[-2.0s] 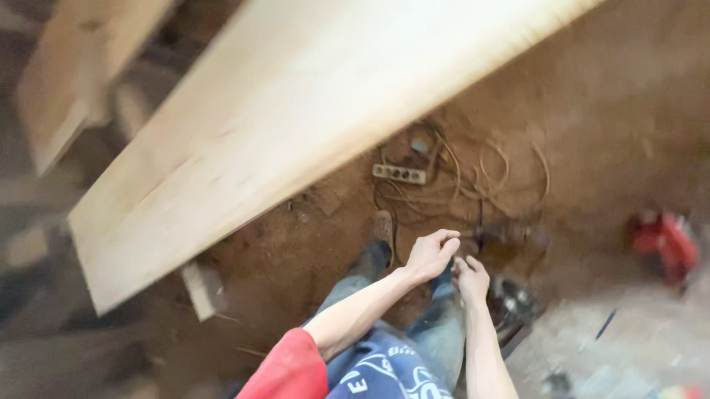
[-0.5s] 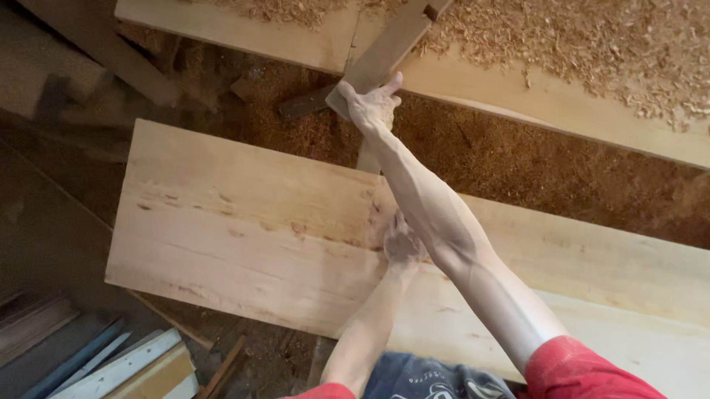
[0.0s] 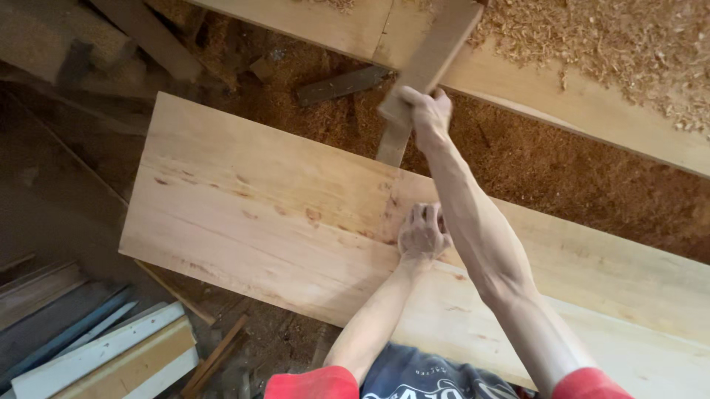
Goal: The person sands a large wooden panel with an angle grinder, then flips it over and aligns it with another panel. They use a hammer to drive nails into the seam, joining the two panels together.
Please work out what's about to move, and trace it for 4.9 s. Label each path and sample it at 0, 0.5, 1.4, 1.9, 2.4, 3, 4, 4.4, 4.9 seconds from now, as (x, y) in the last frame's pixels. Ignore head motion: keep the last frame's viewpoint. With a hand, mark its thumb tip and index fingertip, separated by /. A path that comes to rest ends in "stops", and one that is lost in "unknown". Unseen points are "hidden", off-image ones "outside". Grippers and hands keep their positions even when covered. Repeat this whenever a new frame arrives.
large wooden panel with grey strip and cross seam: (532, 55) (532, 55) (544, 174) (541, 181) (486, 76) (589, 88) outside outside outside
narrow wooden plank with notch: (438, 53) (552, 115) (630, 237) (575, 172) outside outside stops
left hand: (440, 221)/(436, 208) (479, 109)/(476, 131) (477, 187)/(469, 188) (469, 281)/(474, 290) (413, 203)/(407, 203) (451, 203)/(449, 199) (677, 256)/(659, 258) (667, 255)/(652, 257) (703, 289)/(700, 268)
right hand: (402, 89)/(417, 86) (535, 191)/(528, 178) (562, 351)/(567, 327) (548, 259)/(543, 239) (410, 10)/(414, 19) (571, 69)/(575, 73) (699, 112)/(702, 118) (703, 99)/(705, 107) outside

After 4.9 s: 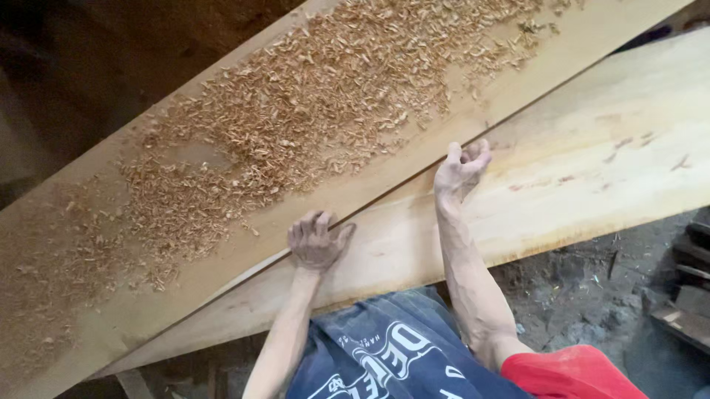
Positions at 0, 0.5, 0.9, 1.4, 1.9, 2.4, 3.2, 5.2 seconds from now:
large wooden panel with grey strip and cross seam: (305, 139) (307, 140) (281, 153) (274, 142) (273, 157) (229, 220) (284, 182) (277, 157)
left hand: (350, 222)/(329, 214) (385, 203)/(371, 181) (275, 91)/(246, 71) (271, 112)/(235, 78) (321, 243)/(311, 223) (304, 276)/(268, 279) (289, 275)/(249, 257) unknown
right hand: (456, 141)/(481, 136) (441, 148)/(453, 139) (386, 194)/(400, 170) (344, 210)/(365, 187) (354, 198)/(358, 195) (366, 236)/(372, 230) (351, 222)/(363, 214) (401, 159)/(398, 157)

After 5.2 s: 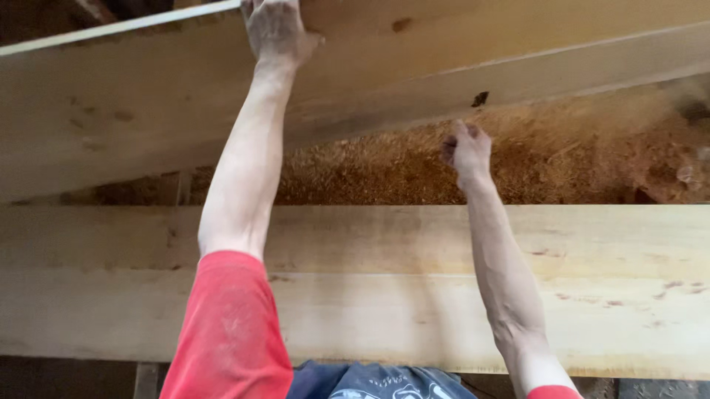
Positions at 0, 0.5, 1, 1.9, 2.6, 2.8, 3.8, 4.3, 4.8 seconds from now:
large wooden panel with grey strip and cross seam: (366, 67) (369, 48) (353, 71) (357, 174) (439, 166) (452, 169) (369, 220) (331, 213) (346, 214)
right hand: (460, 116)/(455, 124) (444, 99)/(443, 105) (435, 103)/(435, 104) (500, 214)/(484, 203) (443, 96)/(457, 81) (453, 82)/(470, 73) (402, 168)/(417, 147) (332, 159)/(347, 136) (337, 156)/(354, 141)

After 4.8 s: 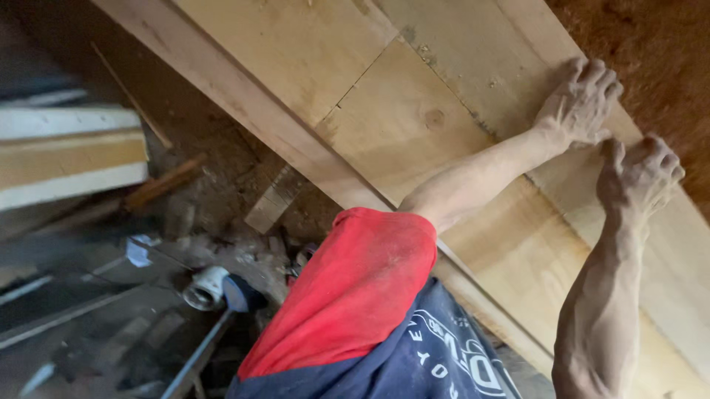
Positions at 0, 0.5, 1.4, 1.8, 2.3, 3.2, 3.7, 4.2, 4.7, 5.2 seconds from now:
large wooden panel with grey strip and cross seam: (544, 199) (568, 221) (529, 210) (475, 165) (475, 165) (332, 17) outside (380, 71) stops
left hand: (611, 133)/(607, 79) (539, 156)/(544, 115) (418, 197)/(417, 166) (367, 171)/(366, 128) (310, 179)/(319, 161) outside outside outside (170, 168)/(189, 160) (233, 273)/(241, 272)
right hand: (614, 148)/(648, 142) (631, 126)/(638, 135) (430, 193)/(460, 174) (374, 173)/(407, 161) (362, 162)/(396, 153) (159, 42)/(190, 37) outside/(205, 22) (144, 67)/(173, 80) (210, 185)/(224, 182) (249, 273)/(250, 267)

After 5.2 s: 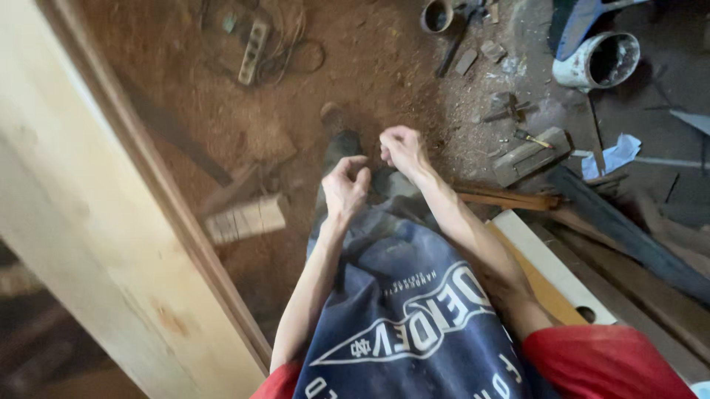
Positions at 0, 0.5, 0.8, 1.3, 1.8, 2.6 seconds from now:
round cup of nails: (437, 16) (437, 16) (437, 16) (432, 25) (403, 75) (247, 318)
claw hammer: (455, 47) (455, 47) (455, 47) (463, 37) (434, 21) (151, 202)
left hand: (364, 168)/(361, 160) (407, 85)/(400, 84) (426, 54)/(417, 58) (422, 37)/(416, 43) (393, 89)/(390, 95) (241, 333)/(229, 318)
right hand: (382, 136)/(380, 137) (431, 88)/(428, 92) (444, 68)/(442, 72) (453, 51)/(455, 47) (435, 49)/(437, 51) (181, 202)/(173, 186)

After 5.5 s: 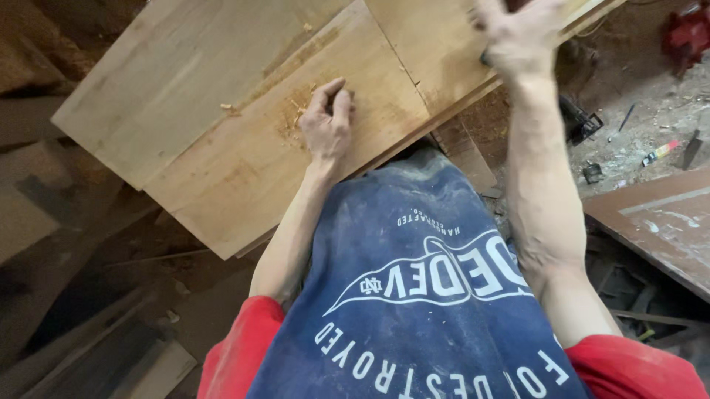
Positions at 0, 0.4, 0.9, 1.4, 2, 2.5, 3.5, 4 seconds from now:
claw hammer: (487, 57) hidden hidden hidden (560, 119) (470, 98) (464, 83) (454, 90)
small steel nail: hidden hidden (450, 74) (403, 71) (393, 67) (401, 71) (406, 79) (406, 85)
left hand: (343, 95)/(342, 83) (351, 91)/(346, 81) (440, 79)/(439, 64) (395, 67)/(398, 58) (387, 58)/(384, 53) (398, 61)/(393, 55) (403, 63)/(393, 46) (403, 66)/(392, 45)
right hand: outside (465, 9)/(458, 15) (455, 60)/(451, 69) (492, 66)/(487, 66) (558, 116)/(556, 107) (469, 115)/(467, 98) (457, 102)/(467, 84) (455, 101)/(461, 81)

